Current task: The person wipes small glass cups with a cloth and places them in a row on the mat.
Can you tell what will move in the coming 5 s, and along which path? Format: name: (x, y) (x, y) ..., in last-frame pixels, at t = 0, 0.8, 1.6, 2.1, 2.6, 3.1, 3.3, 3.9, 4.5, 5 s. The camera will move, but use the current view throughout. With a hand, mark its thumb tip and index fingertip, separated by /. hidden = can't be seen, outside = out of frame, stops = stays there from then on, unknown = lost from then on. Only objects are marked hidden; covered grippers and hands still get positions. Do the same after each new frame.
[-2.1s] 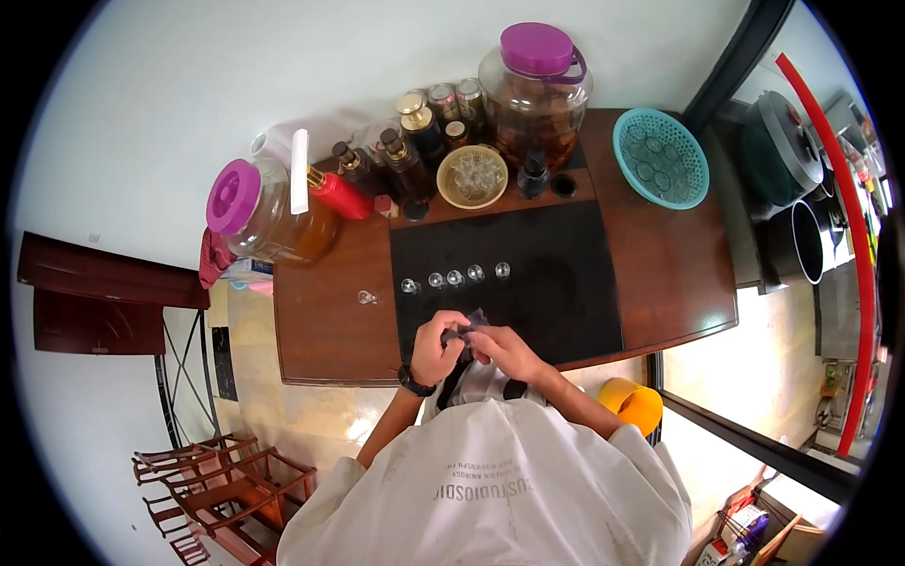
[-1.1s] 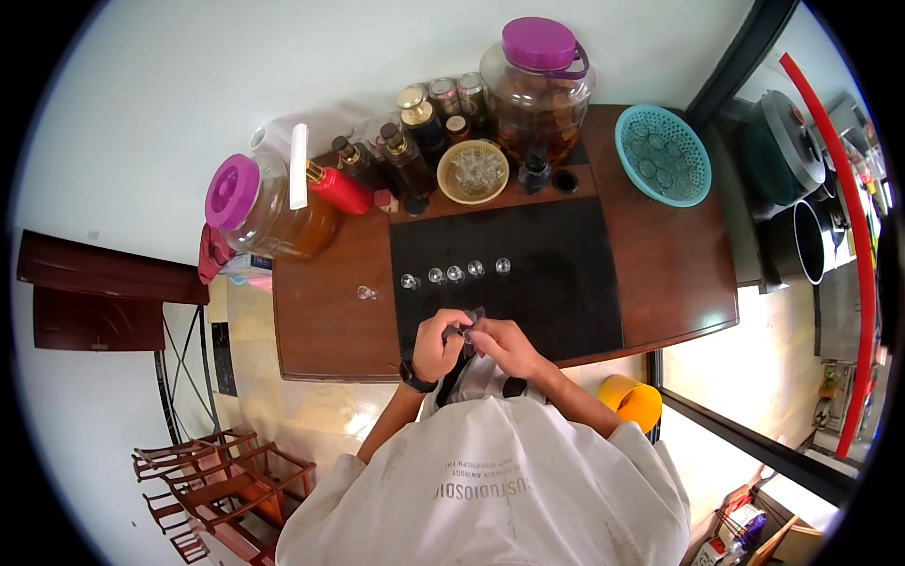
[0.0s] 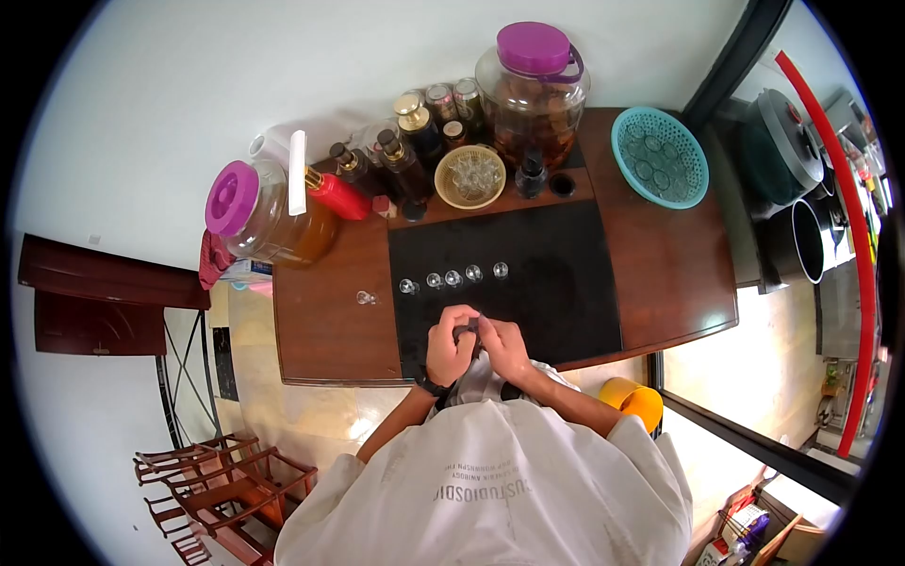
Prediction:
dark grey cloth: (465, 331) (468, 329) (476, 328) (470, 322) (456, 333) (455, 330) (458, 327) (456, 322) (450, 317) (450, 325)
small stemmed glass cup: hidden hidden hidden hidden (463, 338) (470, 323) (480, 312) hidden hidden hidden
left hand: (466, 330)/(470, 313) (470, 327)/(479, 315) (482, 330)/(488, 310) (475, 326)/(481, 303) (459, 327)/(462, 305) (449, 323)/(454, 306) (448, 323)/(453, 302) (466, 321)/(466, 300) (457, 315)/(453, 298) (459, 321)/(462, 305)
right hand: (480, 322)/(477, 340) (480, 331)/(492, 340) (487, 315)/(482, 325) (483, 313)/(478, 325) (467, 335)/(474, 335) (472, 335)/(474, 332) (481, 324)/(481, 320) (472, 336)/(478, 326) (464, 344)/(474, 345) (469, 345)/(473, 334)

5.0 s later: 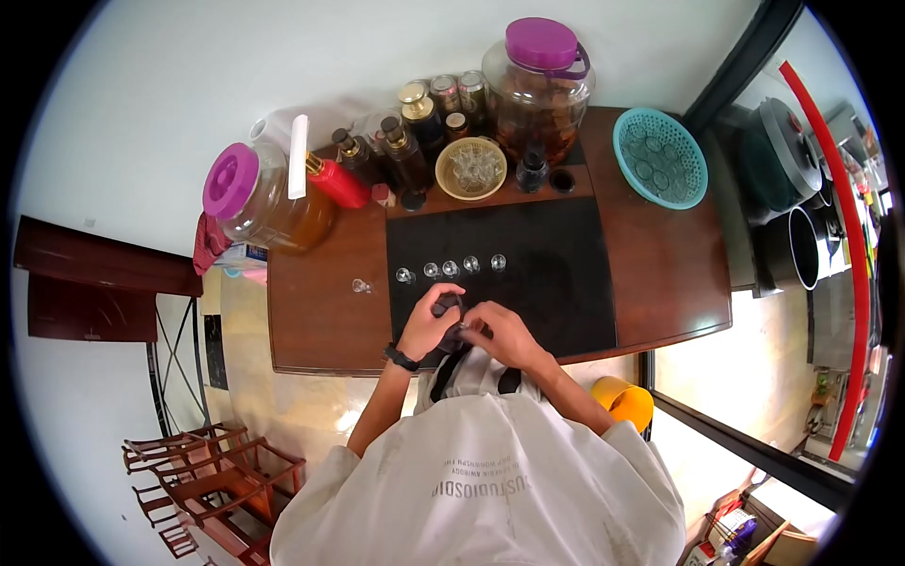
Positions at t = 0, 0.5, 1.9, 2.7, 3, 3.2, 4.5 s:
dark grey cloth: (448, 314) (455, 307) (466, 305) (472, 315) (472, 311) (466, 309) (452, 312)
left hand: (458, 310)/(461, 294) (458, 309)/(457, 288) (477, 302)/(480, 291) (481, 316)/(478, 295) (483, 312)/(480, 296) (478, 305)/(481, 295) (462, 309)/(457, 294)
right hand: (467, 334)/(472, 323) (471, 316)/(465, 333) (486, 311)/(488, 324) (487, 305)/(486, 326) (489, 306)/(487, 318) (485, 310)/(492, 315) (474, 326)/(478, 318)

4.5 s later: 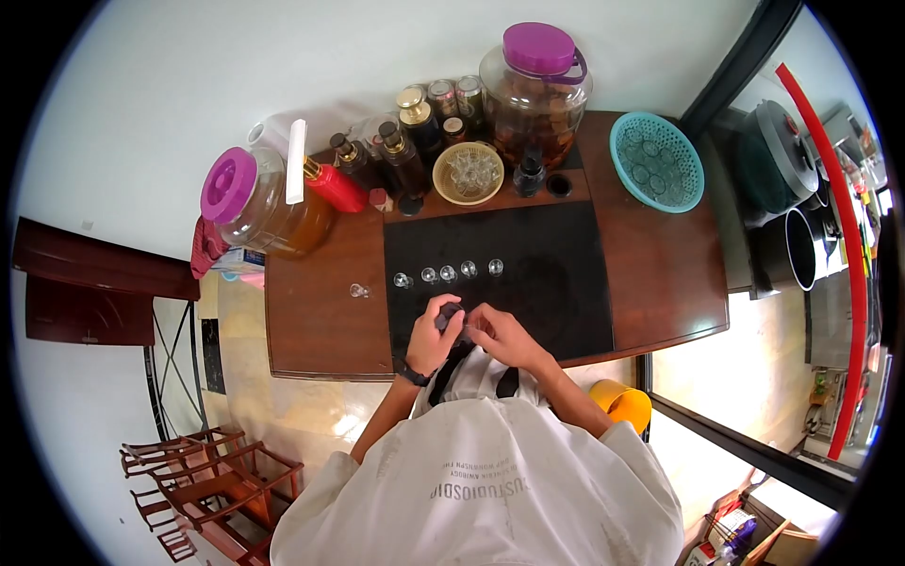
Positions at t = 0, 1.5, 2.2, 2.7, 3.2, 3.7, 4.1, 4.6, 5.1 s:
dark grey cloth: (450, 317) (449, 303) (456, 295) (457, 298) (471, 304) (457, 303) (469, 307) (452, 305) (452, 308)
left hand: (460, 314)/(455, 299) (425, 296)/(427, 284) (458, 301)/(453, 273) (465, 303)/(455, 273) (478, 306)/(474, 281) (469, 300)/(465, 278) (479, 310)/(476, 283) (465, 304)/(453, 282) (464, 307)/(454, 285)
right hand: (472, 331)/(476, 323) (472, 326)/(480, 310) (481, 318)/(479, 305) (486, 301)/(484, 294) (509, 289)/(498, 282) (484, 301)/(485, 291) (498, 294)/(487, 292) (488, 296)/(483, 288) (474, 313)/(473, 301)

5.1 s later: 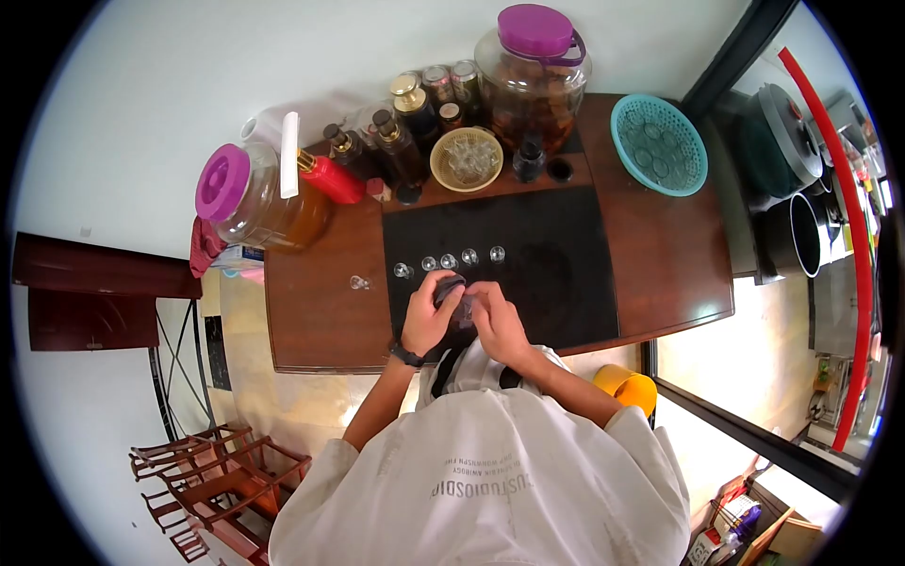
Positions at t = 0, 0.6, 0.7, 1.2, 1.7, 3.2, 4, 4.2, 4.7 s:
dark grey cloth: (452, 299) (447, 298) (445, 297) (442, 304) (445, 309) (442, 315) (433, 309) (432, 303) (465, 297)
small stemmed glass cup: hidden hidden hidden (456, 306) (466, 303) (457, 308) (466, 310) (466, 307) (480, 301)
left hand: (465, 297)/(454, 275) (456, 298)/(449, 285) (454, 298)/(445, 283) (445, 302)/(447, 287) (438, 298)/(443, 287) (430, 307)/(441, 285) (411, 298)/(418, 271) (421, 305)/(427, 273) (462, 321)/(456, 275)
right hand: (476, 303)/(474, 291) (462, 314)/(458, 306) (462, 316)/(458, 304) (464, 317)/(460, 301) (471, 316)/(472, 297) (470, 318)/(460, 298) (476, 318)/(467, 298) (476, 318)/(471, 299) (485, 299)/(478, 291)

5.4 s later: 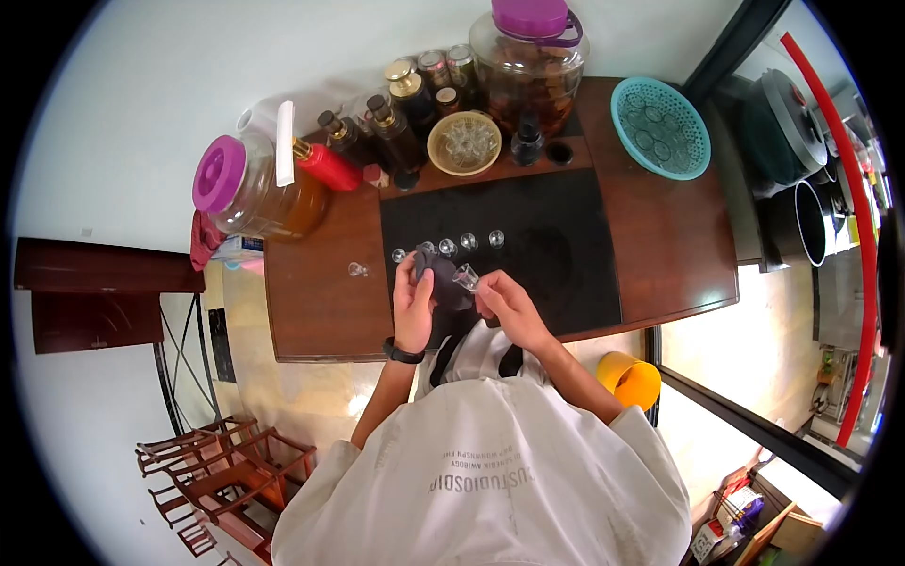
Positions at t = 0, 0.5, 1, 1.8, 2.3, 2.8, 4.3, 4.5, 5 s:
dark grey cloth: (443, 280) (458, 272) (454, 276) (451, 281) (446, 282) (456, 290) stops
left hand: (424, 272)/(421, 251) (449, 295)/(442, 253) (470, 302)/(434, 248) (456, 303)/(432, 250) (427, 294)/(412, 250) (466, 311)/(438, 250) (481, 312)/(441, 260) (479, 312)/(439, 260) (471, 309)/(435, 257)
right hand: (483, 286)/(478, 294) (487, 294)/(479, 282) (477, 303)/(473, 290) (480, 301)/(483, 279) (487, 296)/(492, 276) (475, 305)/(477, 283) (488, 271)/(474, 295) (491, 269)/(479, 293) (509, 266)/(503, 289)

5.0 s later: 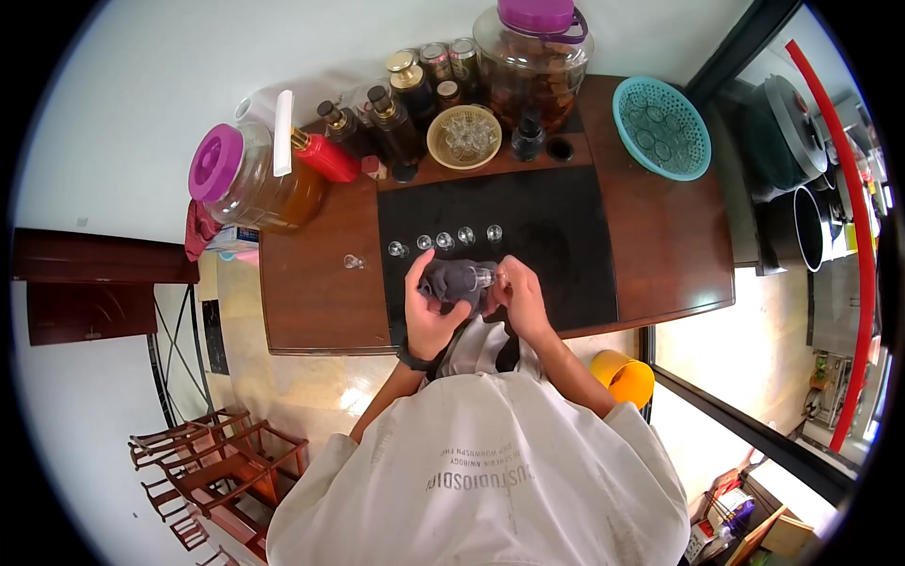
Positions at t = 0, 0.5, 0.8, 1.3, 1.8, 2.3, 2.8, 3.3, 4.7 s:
dark grey cloth: (451, 282) (458, 283) (459, 284) (453, 283) (453, 289) (461, 290) (460, 290) (459, 292) (464, 300)
small stemmed glass cup: (479, 277) (468, 286) (470, 290) (470, 289) (468, 296) (469, 289) (475, 292) (477, 292) (491, 278)
left hand: (469, 304)/(434, 251) (467, 306)/(446, 250) (466, 308)/(448, 254) (459, 305)/(438, 250) (458, 308)/(462, 286) (467, 309)/(464, 278) (468, 306)/(459, 288) (464, 307)/(455, 289) (459, 301)/(458, 280)
right hand: (508, 261)/(501, 284) (482, 296)/(486, 286) (484, 307)/(488, 288) (489, 300)/(489, 287) (485, 307)/(485, 292) (489, 293)/(492, 284) (490, 298)/(484, 283) (491, 294)/(485, 285) (509, 289)/(509, 279)

